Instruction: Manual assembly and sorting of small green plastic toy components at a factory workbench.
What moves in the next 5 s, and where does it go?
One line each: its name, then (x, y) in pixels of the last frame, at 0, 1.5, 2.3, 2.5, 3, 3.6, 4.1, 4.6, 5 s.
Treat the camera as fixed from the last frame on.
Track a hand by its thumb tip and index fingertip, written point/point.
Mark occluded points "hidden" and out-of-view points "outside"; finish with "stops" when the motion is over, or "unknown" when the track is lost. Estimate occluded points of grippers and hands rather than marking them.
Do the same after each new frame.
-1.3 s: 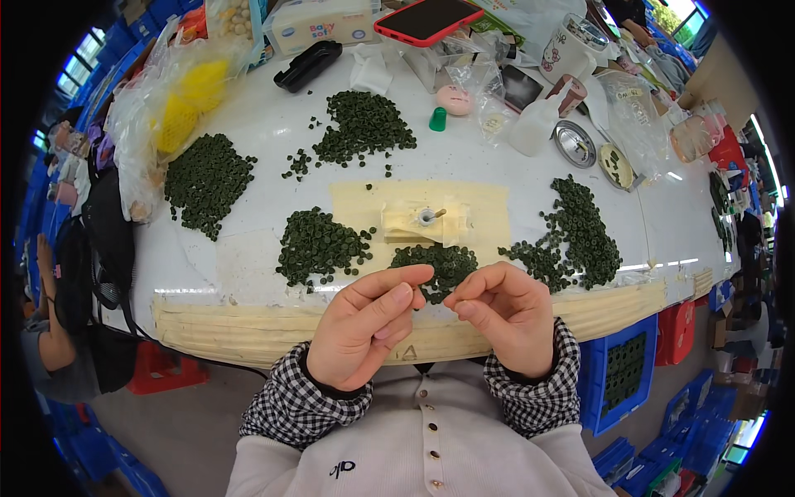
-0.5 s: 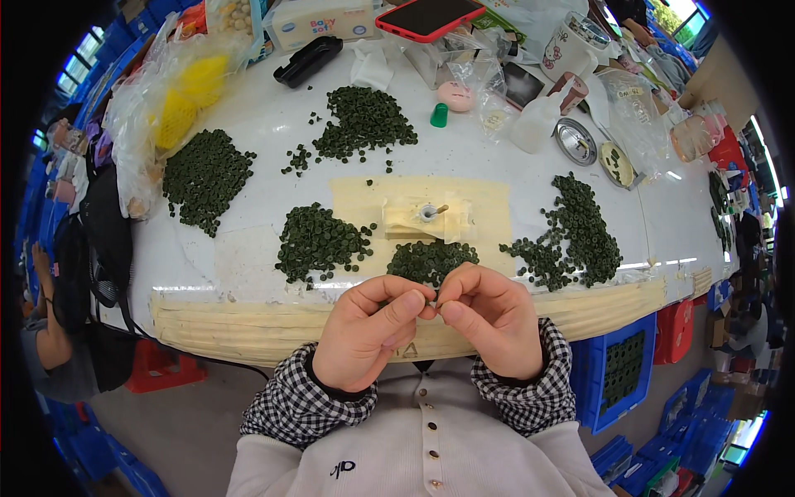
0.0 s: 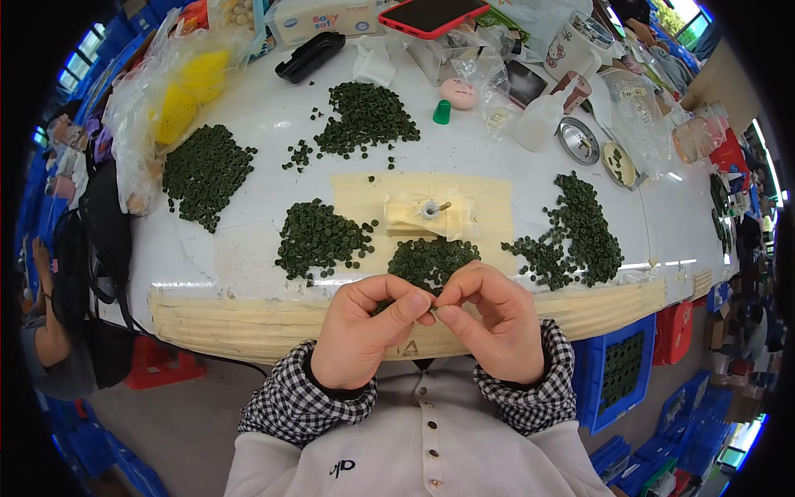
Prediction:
handful of small green plastic caps: (380, 307) (383, 313) (375, 321) (351, 318) (296, 309) (379, 338) (416, 322) hidden hidden
small green plastic cap: (432, 307) (438, 315) (431, 312) (394, 282) hidden hidden hidden hidden hidden
left hand: (414, 297)/(424, 303) (424, 314)/(434, 311) (420, 315)/(424, 310) (375, 287)/(388, 289) (297, 260)/(311, 236) (396, 290)/(421, 316) (458, 340)/(464, 342) (427, 285)/(447, 298) (416, 280)/(436, 284)
right hand: (444, 312)/(444, 302) (446, 316)/(449, 303) (440, 319)/(434, 301) (446, 305)/(442, 282) (453, 296)/(457, 285) (443, 296)/(445, 287) (473, 283)/(475, 270) (475, 290)/(477, 276) (459, 303)/(462, 290)

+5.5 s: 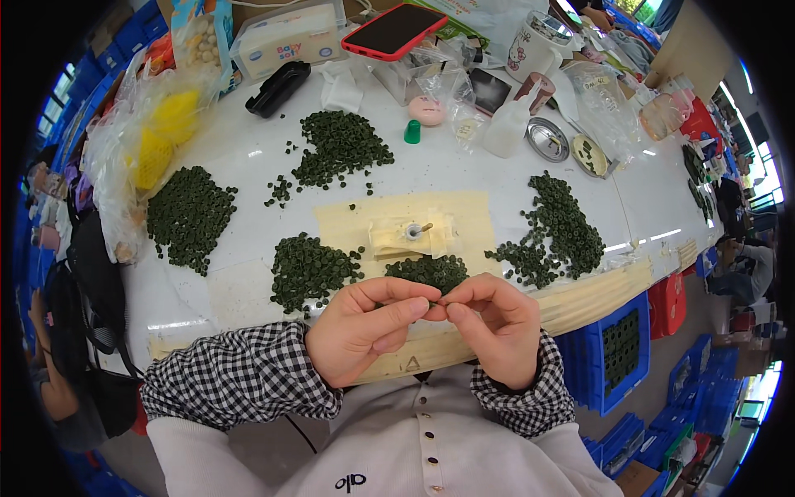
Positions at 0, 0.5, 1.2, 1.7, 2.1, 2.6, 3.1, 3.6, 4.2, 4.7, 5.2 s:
handful of small green plastic caps: hidden (384, 309) (388, 315) (382, 319) (378, 318) (377, 320) (285, 323) (325, 346) (370, 349) (369, 310) hidden
small green plastic cap: (434, 303) (438, 305) (441, 324) (435, 324) (433, 314) (431, 317) hidden hidden hidden hidden hidden
tiny thin green disc insert: hidden hidden hidden hidden hidden hidden hidden hidden (433, 291) (428, 298) (419, 310)
left hand: (413, 306)/(432, 293) (422, 314)/(432, 302) (432, 326)/(442, 312) (424, 328)/(429, 328) (419, 325)/(426, 319) (418, 325)/(425, 321) (289, 288)/(308, 291) (327, 307)/(354, 304) (384, 310)/(413, 294) (388, 302)/(402, 297) (384, 299)/(407, 296)
right hand: (452, 312)/(450, 302) (454, 310)/(453, 300) (445, 334)/(450, 320) (445, 326)/(449, 315) (445, 319)/(440, 305) (440, 322)/(440, 309) (437, 320)/(441, 312) (434, 316)/(437, 304) (452, 302)/(445, 291) (450, 306)/(445, 280) (433, 315)/(425, 300)

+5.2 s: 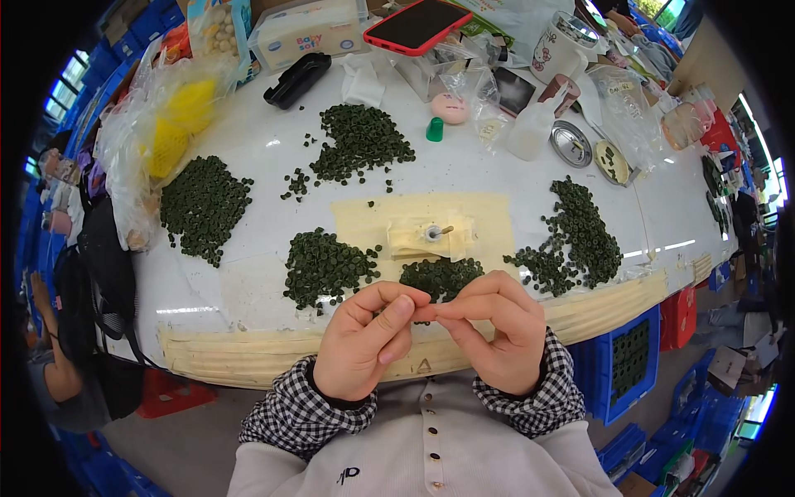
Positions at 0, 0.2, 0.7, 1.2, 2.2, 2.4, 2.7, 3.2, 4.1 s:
handful of small green plastic caps: hidden hidden hidden (382, 316) (372, 322) (373, 323) (372, 322) (370, 323) (383, 334)
small green plastic cap: hidden hidden hidden (432, 307) (424, 314) (425, 317) (421, 319) (419, 323) (437, 327)
left hand: (398, 300)/(422, 298) (397, 299)/(421, 298) (398, 297)/(421, 296) (406, 310)/(425, 297) (414, 329)/(411, 313) (417, 332)/(411, 315) (414, 331)/(408, 317) (412, 332)/(405, 320) (428, 331)/(434, 325)
right hand: (447, 319)/(440, 304) (444, 324)/(442, 309) (448, 316)/(448, 306) (454, 318)/(453, 308) (439, 320)/(443, 308) (439, 322)/(440, 310) (438, 328)/(434, 316) (437, 340)/(430, 325) (450, 331)/(450, 319)

